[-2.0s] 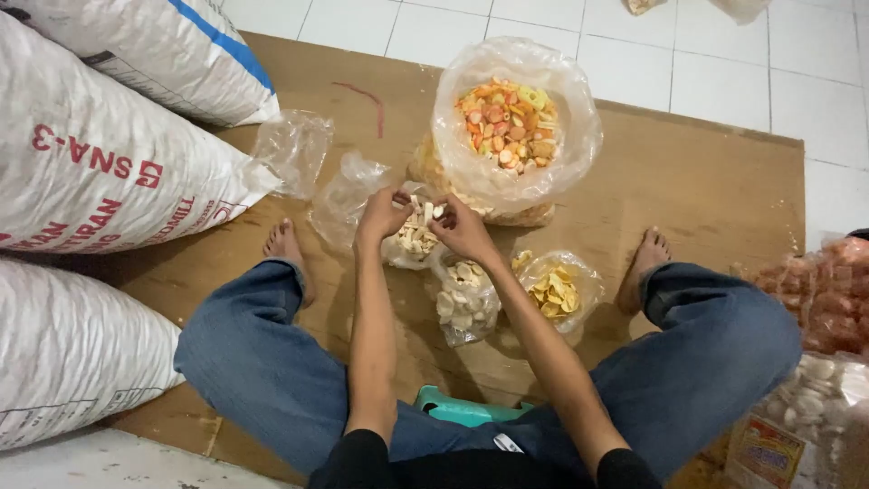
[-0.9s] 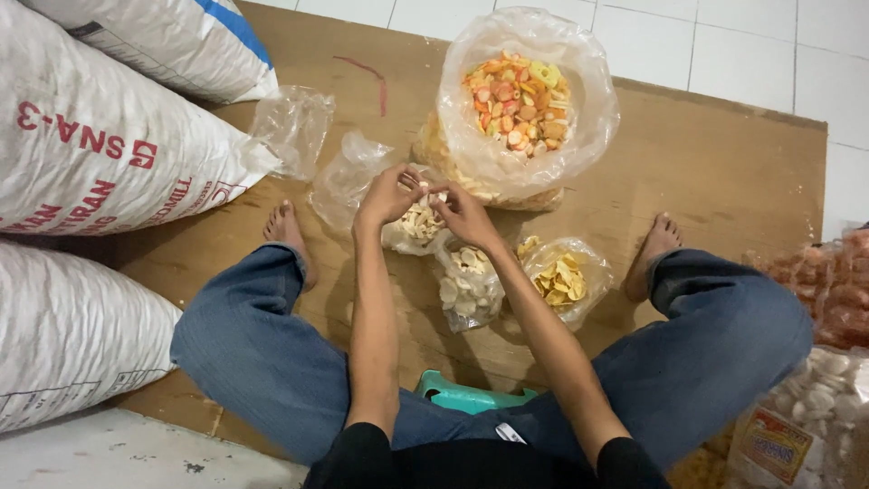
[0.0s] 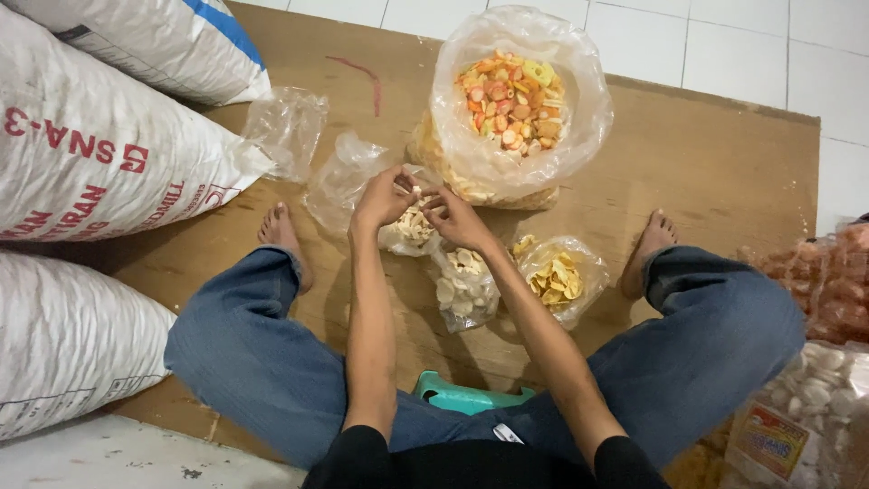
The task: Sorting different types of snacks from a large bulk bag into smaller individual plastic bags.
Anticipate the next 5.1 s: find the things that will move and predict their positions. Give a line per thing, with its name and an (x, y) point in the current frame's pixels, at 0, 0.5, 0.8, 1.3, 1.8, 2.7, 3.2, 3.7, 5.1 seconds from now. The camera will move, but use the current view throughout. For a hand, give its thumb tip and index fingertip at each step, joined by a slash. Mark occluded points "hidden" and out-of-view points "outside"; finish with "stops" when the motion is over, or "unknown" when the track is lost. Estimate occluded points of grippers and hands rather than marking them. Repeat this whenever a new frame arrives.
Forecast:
left hand: (416, 198)/(415, 184) (412, 201)/(411, 187) (424, 185)/(420, 173) (546, 96)/(549, 89) (547, 85)/(549, 88) (540, 84)/(543, 84) (532, 90)/(534, 92) (538, 84)/(539, 74) (406, 209)/(399, 192)
right hand: (426, 213)/(420, 190) (424, 213)/(422, 187) (462, 203)/(459, 196) (555, 85)/(556, 76) (549, 103)/(557, 95) (550, 106)/(558, 95) (550, 109)/(557, 96) (541, 116)/(551, 96) (429, 229)/(428, 212)

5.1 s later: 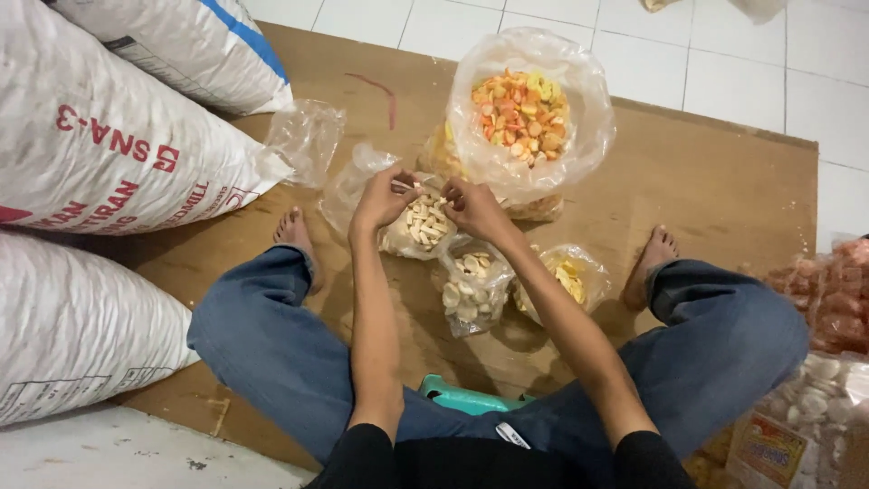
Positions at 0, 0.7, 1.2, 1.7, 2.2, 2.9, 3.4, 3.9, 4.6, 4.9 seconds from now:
left hand: (423, 194)/(417, 179) (427, 199)/(426, 185) (426, 203)/(426, 189) (446, 181)/(443, 173) (524, 125)/(521, 127) (513, 138)/(513, 131) (515, 140)/(516, 132) (523, 132)/(523, 125) (544, 102)/(542, 85) (538, 107)/(537, 85)
right hand: (443, 213)/(443, 198) (443, 201)/(434, 184) (443, 208)/(436, 191) (492, 165)/(487, 156) (539, 134)/(539, 121) (517, 174)/(502, 165) (517, 169)/(506, 163) (540, 175)/(521, 166) (545, 117)/(554, 75) (556, 121)/(562, 83)

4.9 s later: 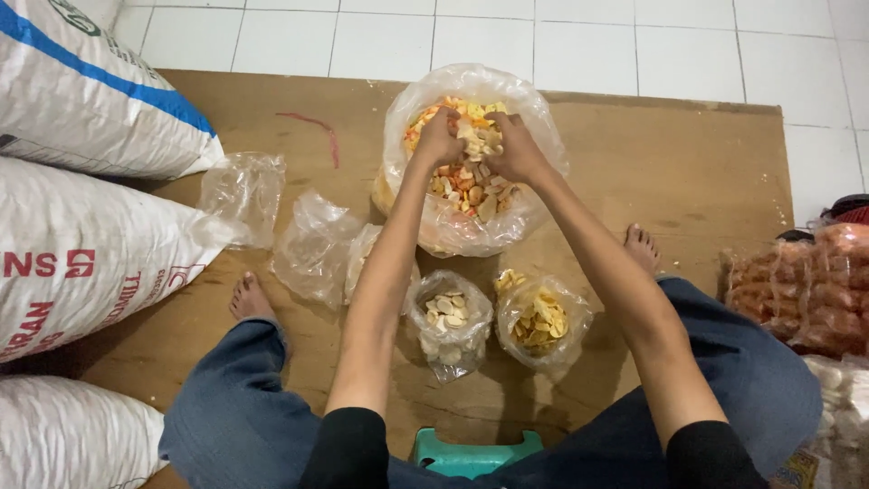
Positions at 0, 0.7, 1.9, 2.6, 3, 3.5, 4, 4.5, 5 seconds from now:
handful of yellow chips: (477, 137) (479, 141) (513, 231) (546, 315) (543, 318) (537, 317) (538, 317) hidden hidden
left hand: (465, 143)/(460, 118) (469, 157)/(475, 156) (488, 241)/(487, 221) (527, 324)/(532, 316) (526, 326)/(526, 318) (525, 326)/(531, 319) (534, 328)/(535, 316) (523, 275)/(531, 260) (462, 160)/(478, 137)
right hand: (486, 159)/(484, 116) (495, 157)/(489, 142) (534, 236)/(542, 219) (561, 314)/(563, 301) (562, 324)/(557, 316) (544, 328)/(542, 311) (550, 325)/(546, 311) (547, 259)/(550, 243) (495, 167)/(494, 163)

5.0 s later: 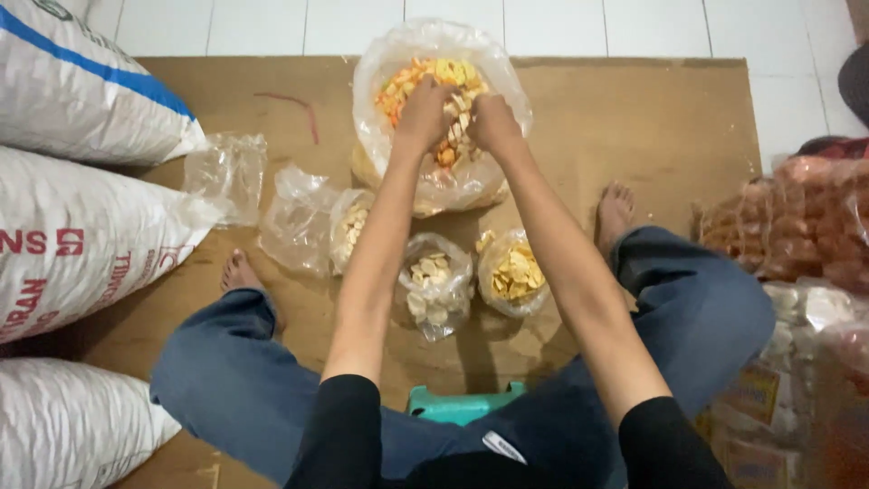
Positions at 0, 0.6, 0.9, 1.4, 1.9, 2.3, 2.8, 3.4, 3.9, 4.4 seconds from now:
handful of white stick crackers: hidden hidden hidden (392, 135) (348, 207) (350, 214) (349, 217) (354, 221) hidden hidden
left hand: (444, 115)/(457, 92) (449, 89)/(456, 94) (440, 95)/(445, 91) (359, 130)/(361, 120) (343, 224)/(344, 217) (343, 234)/(349, 224) (344, 233)/(345, 220) (345, 235)/(347, 221) (374, 190)/(376, 169) (460, 120)/(464, 118)
right hand: (476, 124)/(475, 120) (453, 125)/(463, 115) (457, 122)/(465, 114) (394, 145)/(395, 132) (361, 209)/(357, 201) (366, 216)/(359, 210) (366, 221)/(355, 212) (367, 235)/(358, 218) (389, 175)/(383, 160) (471, 136)/(468, 123)

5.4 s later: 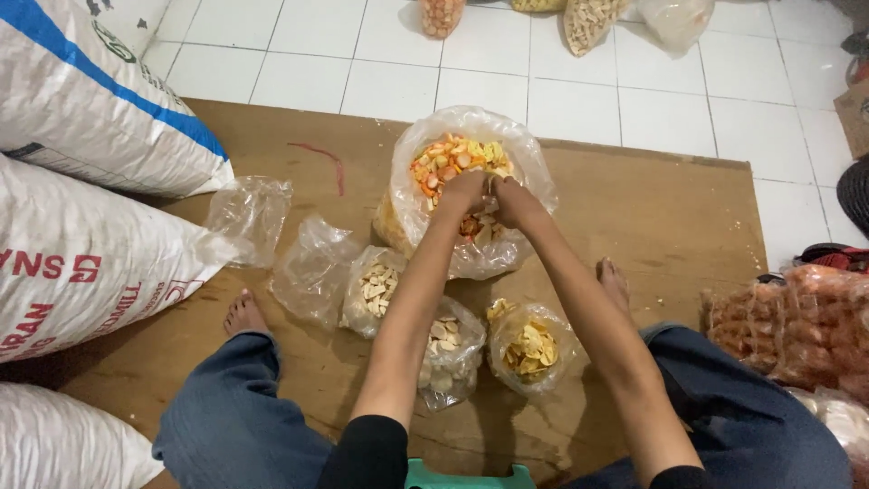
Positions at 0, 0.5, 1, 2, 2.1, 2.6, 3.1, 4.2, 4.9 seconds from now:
handful of white stick crackers: hidden (485, 184) (421, 222) (357, 290) (357, 290) (355, 297) (359, 291) (360, 293) hidden
left hand: (481, 203)/(485, 197) (489, 190)/(492, 175) (418, 219)/(420, 196) (348, 293)/(345, 275) (346, 295)/(344, 278) (355, 295)/(354, 279) (346, 291)/(342, 281) (345, 296)/(347, 275) (457, 203)/(460, 194)
right hand: (492, 218)/(494, 196) (477, 199)/(489, 191) (417, 235)/(416, 213) (367, 297)/(368, 279) (369, 296)/(369, 280) (364, 314)/(363, 289) (371, 294)/(372, 281) (368, 300)/(367, 283) (506, 208)/(508, 193)

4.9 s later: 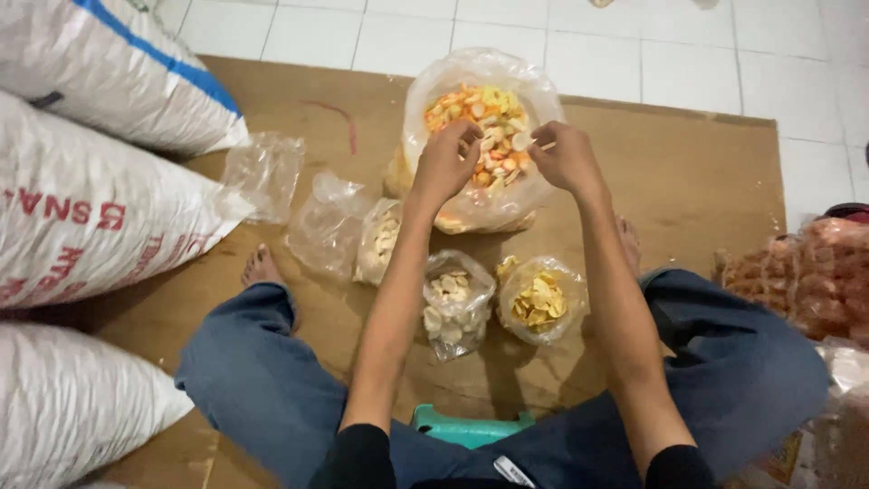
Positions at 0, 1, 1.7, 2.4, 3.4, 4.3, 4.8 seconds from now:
white stick cracker: hidden hidden (459, 127) (390, 227) hidden hidden hidden
round white cracker: hidden hidden (486, 192) (449, 267) hidden hidden hidden
left hand: (479, 144)/(483, 135) (475, 129)/(482, 130) (463, 138)/(459, 127) (395, 236)/(390, 221) (368, 234)/(382, 221) (488, 122)/(494, 115) (488, 122)/(488, 118)
right hand: (527, 151)/(530, 137) (513, 148)/(509, 145) (488, 199)/(486, 186) (449, 276)/(447, 261) (420, 260)/(413, 241) (500, 137)/(506, 123) (505, 130)/(506, 119)

